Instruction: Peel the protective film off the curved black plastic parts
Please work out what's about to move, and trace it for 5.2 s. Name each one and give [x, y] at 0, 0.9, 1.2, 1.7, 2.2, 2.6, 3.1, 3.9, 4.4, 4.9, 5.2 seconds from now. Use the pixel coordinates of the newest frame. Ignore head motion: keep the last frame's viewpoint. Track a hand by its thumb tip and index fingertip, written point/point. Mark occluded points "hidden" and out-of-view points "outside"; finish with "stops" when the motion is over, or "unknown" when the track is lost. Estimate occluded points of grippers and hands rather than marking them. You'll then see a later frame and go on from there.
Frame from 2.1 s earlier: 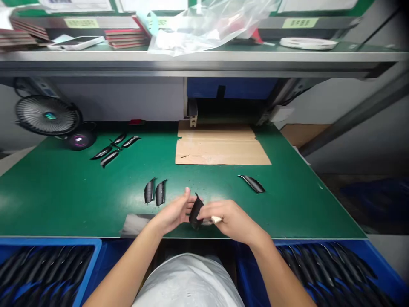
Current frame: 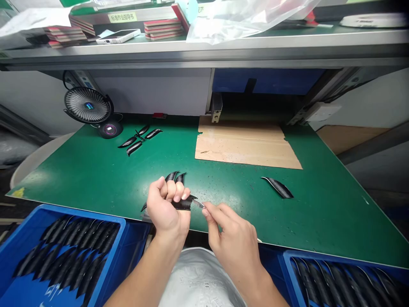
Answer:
curved black plastic part: [180, 202] [196, 202] [253, 192] stops
curved black plastic part: [279, 188] [279, 188] [279, 188] [244, 186] [193, 197] [187, 199] [185, 203] [183, 201] [234, 194] [240, 191] [240, 191]
curved black plastic part: [181, 177] [181, 177] [181, 177] [181, 177] [181, 177] [181, 177] [181, 177] [181, 177] [181, 177] [180, 186] [187, 225]
cream-handled utility knife: [208, 212] [239, 216] [274, 204] [280, 200] [239, 212] [213, 219] [213, 219] [227, 217] [249, 208] [272, 213] [264, 221]
left hand: [166, 178]/[161, 201] [188, 178]/[186, 191] [216, 199]/[212, 196] [226, 187]/[218, 178] [179, 171]/[178, 188] [165, 174]/[164, 196] [166, 179]/[163, 201] [166, 177]/[162, 197] [206, 206]/[204, 205] [183, 195]/[185, 194] [186, 216]/[193, 220]
right hand: [209, 211]/[202, 205] [219, 208]/[219, 205] [263, 200]/[261, 204] [264, 192]/[261, 189] [224, 206]/[219, 202] [209, 216]/[200, 208] [210, 215]/[201, 210] [216, 216]/[217, 203] [241, 204]/[241, 205] [259, 208]/[272, 196] [200, 228]/[193, 215]

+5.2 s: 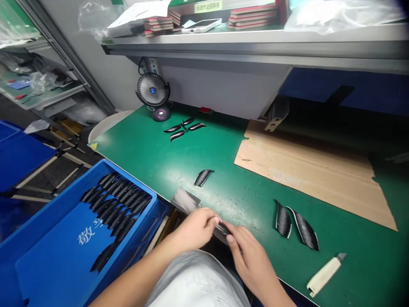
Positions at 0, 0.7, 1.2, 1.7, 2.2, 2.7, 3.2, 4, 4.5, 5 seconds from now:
curved black plastic part: [222, 230] [177, 202] [175, 204] [184, 204] [181, 204] [172, 194] [183, 208] [184, 204] [172, 196] [179, 202]
left hand: [218, 219]/[223, 226] [164, 171]/[167, 170] [162, 173]/[164, 172] stops
right hand: [229, 238]/[223, 221] [187, 208]/[185, 196] [192, 214]/[182, 202] [190, 210]/[187, 198] [188, 207]/[187, 195] [187, 207]/[186, 195] [191, 212]/[184, 201] [190, 209]/[189, 198] [188, 206]/[186, 195] [186, 209]/[184, 197]

